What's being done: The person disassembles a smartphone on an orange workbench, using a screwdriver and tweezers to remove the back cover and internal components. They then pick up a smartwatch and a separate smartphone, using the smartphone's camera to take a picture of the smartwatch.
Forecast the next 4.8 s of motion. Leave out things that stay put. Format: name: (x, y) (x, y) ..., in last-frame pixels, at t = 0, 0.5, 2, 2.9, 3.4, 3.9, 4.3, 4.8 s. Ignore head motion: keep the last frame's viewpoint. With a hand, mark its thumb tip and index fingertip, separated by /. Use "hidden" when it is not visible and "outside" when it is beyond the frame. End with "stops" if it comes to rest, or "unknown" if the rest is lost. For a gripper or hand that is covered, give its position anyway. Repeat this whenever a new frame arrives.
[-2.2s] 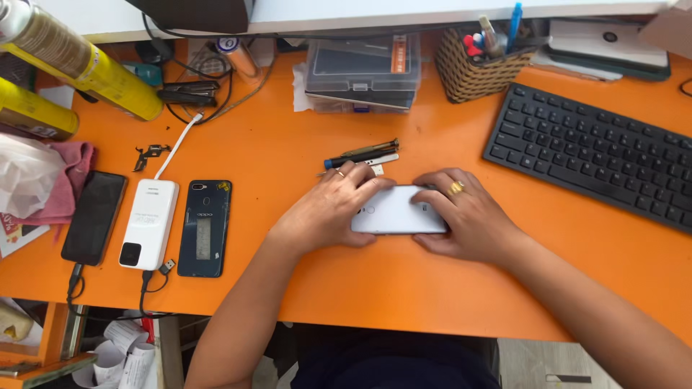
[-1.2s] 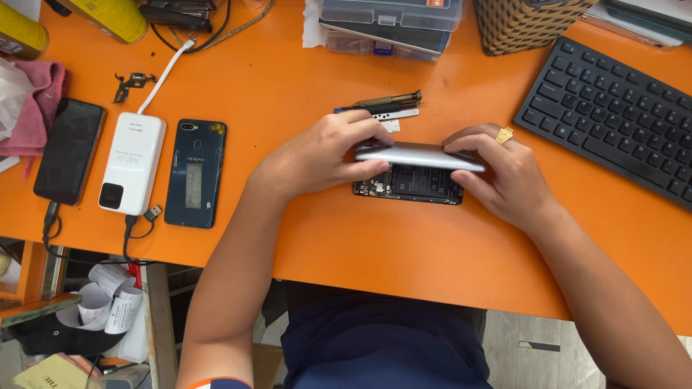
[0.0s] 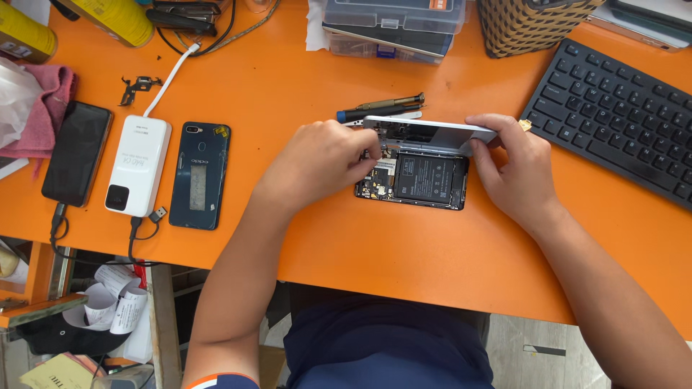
silver phone back cover: (428, 133) (429, 131) (429, 130) (427, 140) (373, 115) (282, 96) (298, 118) (280, 117)
opened smartphone body: (412, 179) (412, 179) (412, 179) (412, 179) (412, 179) (412, 179) (412, 179) (397, 175)
left hand: (365, 165)/(365, 159) (369, 160)/(368, 155) (370, 156)/(369, 152) (395, 186)/(408, 79) (341, 150)/(357, 81) (298, 131)/(254, 75) (319, 134)/(278, 78) (381, 120)/(376, 95)
right hand: (477, 142)/(473, 123) (476, 140)/(474, 119) (477, 140)/(477, 118) (473, 147)/(479, 119) (469, 152)/(477, 110) (462, 153)/(455, 132) (432, 200)/(434, 140) (400, 201)/(393, 152)

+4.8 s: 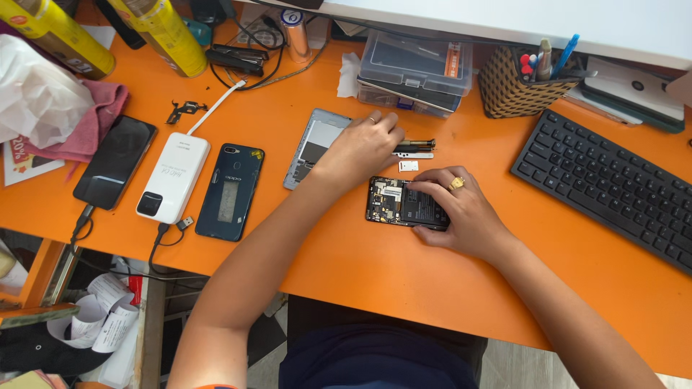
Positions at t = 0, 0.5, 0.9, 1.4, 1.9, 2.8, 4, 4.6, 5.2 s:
small white SIM tray: (409, 165) (410, 165) (386, 157) (359, 148) (335, 140) stops
gold precision screwdriver: (414, 143) (414, 143) (414, 143) (414, 143) (427, 135) (426, 136) (436, 134) (435, 139) (432, 138)
black screwdriver with blue cap: (407, 149) (407, 149) (407, 149) (407, 149) (417, 138) (419, 142) (427, 143) stops
left hand: (396, 160)/(394, 138) (402, 164)/(399, 153) (391, 156)/(383, 148) (395, 152)/(393, 134) (407, 152)/(414, 133) (409, 138)/(414, 132) (415, 142)/(425, 137) (415, 139)/(420, 143) (423, 148)/(420, 143)
right hand: (411, 229)/(409, 186) (413, 230)/(413, 181) (413, 230)/(415, 182) (414, 226)/(416, 179) (417, 222)/(421, 177) (418, 221)/(424, 182) (419, 219)/(422, 184) (410, 211)/(411, 194) (408, 198)/(420, 205)

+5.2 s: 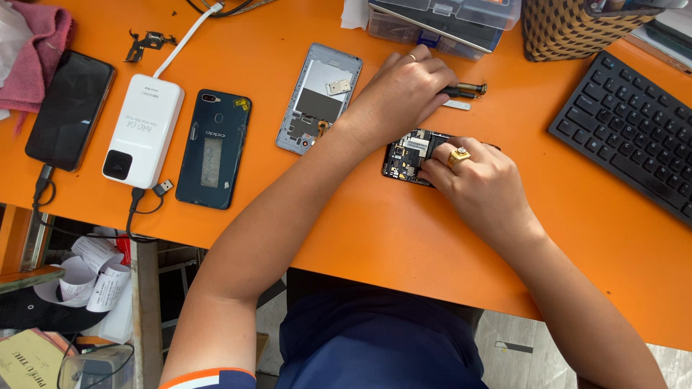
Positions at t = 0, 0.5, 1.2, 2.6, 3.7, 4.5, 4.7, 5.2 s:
opened smartphone body: (430, 160) (432, 156) (445, 186) (487, 128) (493, 126) (488, 127) stops
metal tweezers: (452, 104) (452, 104) (450, 101) hidden hidden (557, 22) (567, 21) outside
left hand: (446, 98)/(443, 91) (434, 88)/(443, 91) (420, 113)/(418, 99) (466, 58)/(441, 40) (466, 57)/(440, 46) (452, 55)/(431, 43) (456, 56)/(433, 45) (449, 41)/(442, 28)
right hand: (426, 160)/(439, 169) (417, 180)/(431, 163) (428, 215)/(441, 153) (489, 125)/(509, 92) (491, 126)/(520, 96) (488, 126)/(505, 90) (486, 127)/(505, 92) (485, 129)/(502, 98)

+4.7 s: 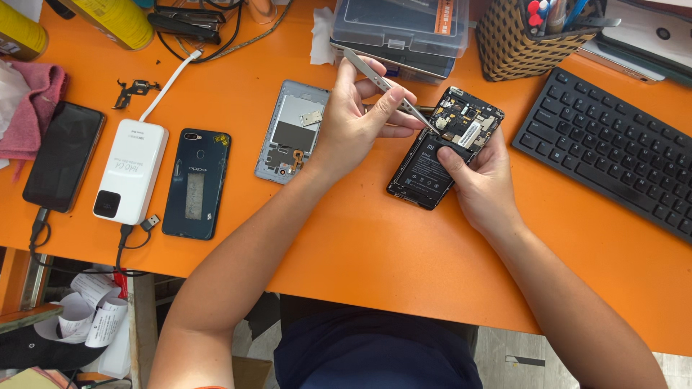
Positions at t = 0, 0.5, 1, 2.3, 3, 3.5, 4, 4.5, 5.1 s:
opened smartphone body: (446, 148) (445, 151) (444, 148) (437, 146) (438, 151) (439, 157) (435, 159) (437, 160) (428, 168)
metal tweezers: (390, 91) (372, 72) (392, 95) (392, 104) (408, 143) (400, 187) (394, 223) (390, 255) (391, 248)
left hand: (401, 88)/(382, 79) (389, 77)/(384, 65) (401, 108)/(398, 97) (416, 114)/(398, 103) (436, 157)/(429, 154) (415, 195)/(404, 192) (410, 207)/(402, 213) (416, 216)/(414, 218) (414, 210)/(409, 209)
right hand: (442, 148)/(460, 114) (443, 149)/(458, 119) (451, 142)/(459, 116) (449, 146)/(455, 118) (448, 145)/(456, 126) (442, 150)/(446, 128) (440, 150)/(441, 130) (448, 144)/(439, 129) (450, 144)/(434, 129)

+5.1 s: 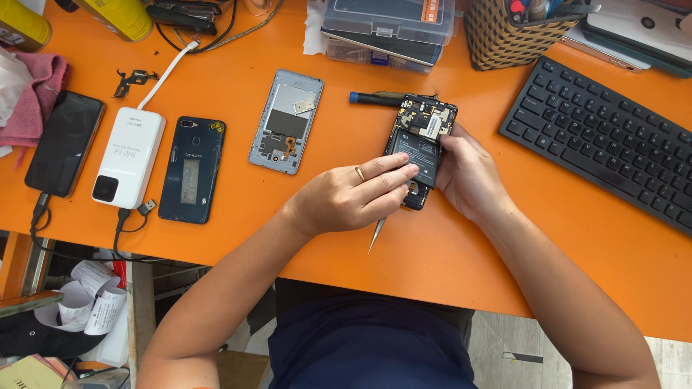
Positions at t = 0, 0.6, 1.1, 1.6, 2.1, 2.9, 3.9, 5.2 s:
opened smartphone body: (417, 151) (414, 170) (416, 171) (409, 177) (407, 170) stops
black phone battery: (414, 158) (411, 166) (406, 168) (399, 156) (400, 151) (432, 129) (417, 146) (422, 127)
metal tweezers: (379, 225) (372, 217) (366, 206) (356, 202) (368, 215) (359, 148) (345, 189) (345, 189)
left hand: (403, 190)/(398, 191) (396, 194)/(396, 189) (392, 186)/(392, 183) (385, 178)/(390, 176) (390, 186)/(396, 181) (358, 179)/(359, 149) (412, 121)/(414, 120) (404, 116)/(410, 95)
right hand: (442, 132)/(426, 118) (434, 159)/(423, 123) (449, 160)/(457, 105) (435, 161)/(439, 115) (442, 140)/(441, 120) (449, 122)/(445, 118) (425, 149)/(422, 130) (440, 132)/(425, 125)

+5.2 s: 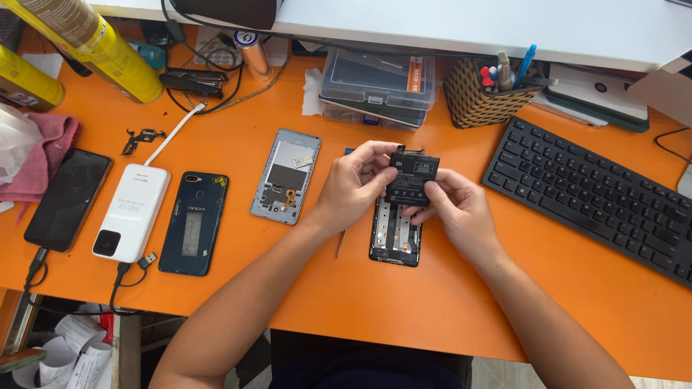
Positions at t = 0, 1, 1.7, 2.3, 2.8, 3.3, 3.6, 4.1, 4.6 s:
black phone battery: (411, 179) (367, 202) (358, 206) stops
metal tweezers: (342, 238) (342, 238) (349, 241) (318, 229) stops
black screwdriver with blue cap: (353, 151) (353, 151) (353, 151) (353, 151) (353, 151) (381, 162) stops
left hand: (394, 170)/(399, 152) (354, 186)/(359, 175) (356, 226)/(334, 194) (330, 225)/(331, 192) (360, 168)/(354, 153) (374, 152)/(369, 148) (364, 150)/(369, 148) (376, 147)/(369, 143) (358, 154)/(364, 148)
right hand: (428, 184)/(414, 177) (411, 221)/(417, 167) (413, 225)/(417, 182) (410, 226)/(415, 181) (409, 225)/(410, 181) (420, 183)/(420, 155) (408, 189)/(412, 158) (416, 185)/(418, 151) (420, 189)/(419, 162)

